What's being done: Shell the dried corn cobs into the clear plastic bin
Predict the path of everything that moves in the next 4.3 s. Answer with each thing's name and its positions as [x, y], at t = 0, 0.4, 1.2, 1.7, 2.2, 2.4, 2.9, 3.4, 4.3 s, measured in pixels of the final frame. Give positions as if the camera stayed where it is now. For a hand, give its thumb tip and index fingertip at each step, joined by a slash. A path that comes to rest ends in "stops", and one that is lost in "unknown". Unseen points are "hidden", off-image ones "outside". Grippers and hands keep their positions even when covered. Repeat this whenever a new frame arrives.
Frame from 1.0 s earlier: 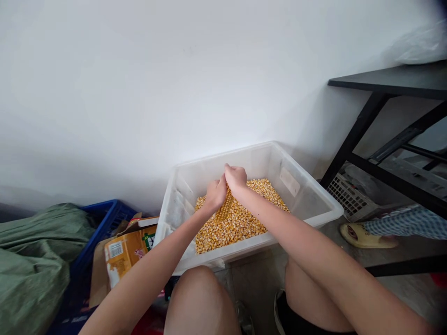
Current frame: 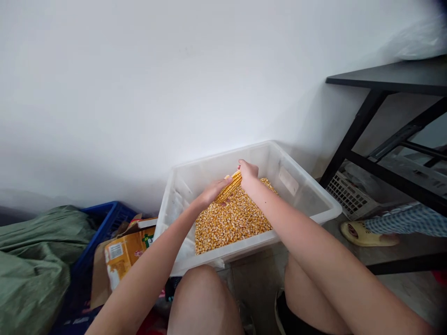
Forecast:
dried yellow corn cob: [228, 188] [222, 180] [212, 181] [216, 183] [210, 181] [209, 181] [207, 183] [206, 181] [211, 177]
left hand: [232, 178]/[234, 186] [221, 176]/[218, 179] [212, 166]/[202, 165] [214, 169]/[205, 167] [206, 167]/[198, 168] [204, 168]/[196, 170] [202, 169]/[194, 171] [202, 169]/[194, 170] [207, 163]/[198, 161]
right hand: [239, 163]/[238, 165] [230, 164]/[232, 171] [212, 166]/[217, 182] [216, 172]/[221, 186] [229, 177]/[225, 178] [217, 182]/[215, 187] [213, 179]/[212, 187] [218, 185]/[217, 186] [221, 184]/[226, 189]

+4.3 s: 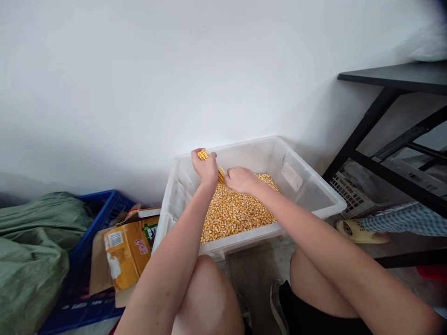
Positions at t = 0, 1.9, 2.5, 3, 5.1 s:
dried yellow corn cob: [216, 168] [220, 176] [229, 177] [230, 178] [238, 183]
left hand: [213, 154]/[204, 152] [214, 156]/[210, 160] [232, 152]/[225, 157] [235, 155]/[226, 157] [240, 153]/[242, 162]
right hand: [226, 176]/[230, 181] [231, 163]/[229, 178] [228, 155]/[230, 172] [231, 160]/[230, 172] [239, 151]/[236, 164]

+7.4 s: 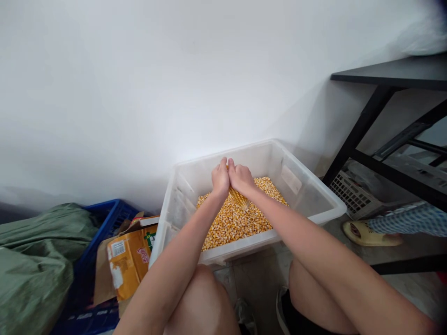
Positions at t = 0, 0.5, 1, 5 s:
right hand: [227, 159]/[229, 176] [232, 166]/[229, 174] [234, 169]/[231, 178] [239, 181]/[238, 180]

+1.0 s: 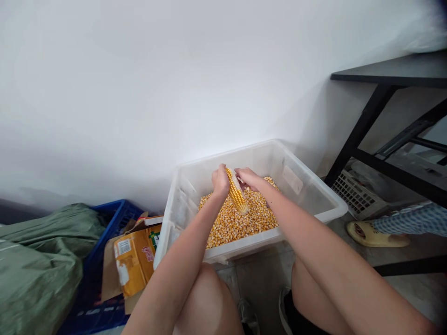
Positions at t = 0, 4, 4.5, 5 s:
dried yellow corn cob: [235, 190] hidden [221, 180] [227, 184]
right hand: [235, 169]/[233, 177] [241, 181]/[240, 180] [220, 168]/[226, 183] [224, 167]/[227, 182]

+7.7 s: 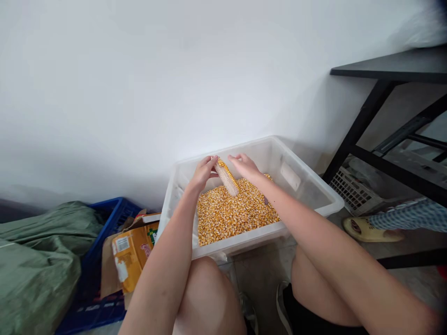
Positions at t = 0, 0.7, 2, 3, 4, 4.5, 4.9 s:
dried yellow corn cob: [226, 177] [232, 180] [230, 179] [232, 180] [235, 178] [237, 175] [235, 169]
left hand: [218, 156]/[219, 161] [222, 153]/[225, 161] [223, 154]/[227, 159] [225, 155]/[230, 158] [231, 158]/[231, 157] [229, 159]/[233, 164] [228, 162]/[230, 161]
right hand: [229, 156]/[231, 164] [223, 158]/[219, 172] [224, 162]/[218, 169] [225, 159]/[220, 170] [234, 154]/[223, 165] [233, 154]/[224, 163] unknown

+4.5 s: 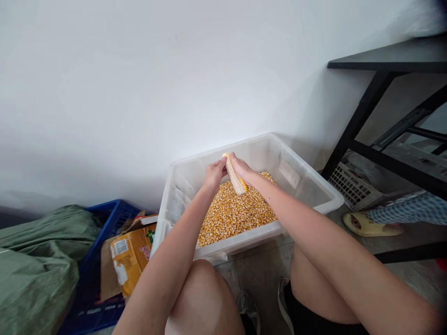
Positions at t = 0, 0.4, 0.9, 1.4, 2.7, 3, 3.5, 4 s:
dried yellow corn cob: [235, 174] [233, 167] [230, 159] [219, 171] [224, 180] [216, 175] [222, 179] [229, 187]
left hand: [227, 157]/[231, 163] [226, 161]/[228, 160] [224, 158]/[222, 158] [220, 152]/[211, 156] [216, 156]/[212, 161] [205, 156]/[203, 163] [209, 155]/[208, 163] [220, 153]/[222, 165]

